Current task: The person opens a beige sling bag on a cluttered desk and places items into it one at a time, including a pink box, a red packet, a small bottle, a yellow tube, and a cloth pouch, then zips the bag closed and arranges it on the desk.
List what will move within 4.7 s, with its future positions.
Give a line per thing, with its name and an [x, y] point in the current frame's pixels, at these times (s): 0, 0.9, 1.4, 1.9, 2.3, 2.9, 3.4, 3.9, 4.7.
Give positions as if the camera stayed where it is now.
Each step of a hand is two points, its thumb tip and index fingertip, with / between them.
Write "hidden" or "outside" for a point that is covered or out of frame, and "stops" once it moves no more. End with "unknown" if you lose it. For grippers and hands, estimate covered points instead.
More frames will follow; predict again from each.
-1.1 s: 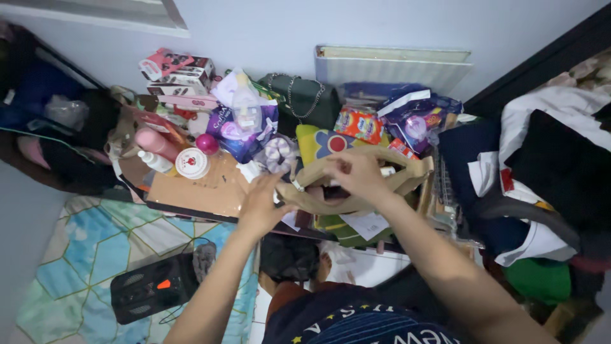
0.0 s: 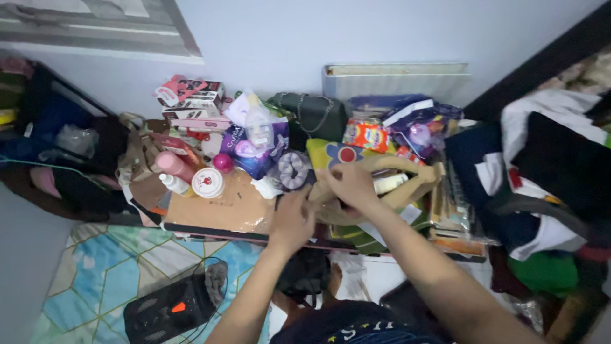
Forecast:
lilac checked scrunchie: [293, 170] [282, 164] [386, 146] [422, 176] [350, 204] [352, 203] hidden hidden hidden
left hand: [311, 210]/[306, 190] [269, 179]/[258, 168] [375, 159]/[370, 149] [374, 229]/[373, 215] [347, 220]/[343, 216] [341, 223]/[336, 210] [301, 203]/[311, 190] [317, 225]/[317, 204] [337, 199]/[336, 194]
right hand: [322, 176]/[328, 178] [296, 161]/[293, 160] [401, 167]/[400, 151] [424, 189]/[434, 170] [361, 207]/[358, 199] [359, 216]/[360, 209] [339, 213]/[346, 208] [332, 214]/[339, 211] [373, 191]/[376, 191]

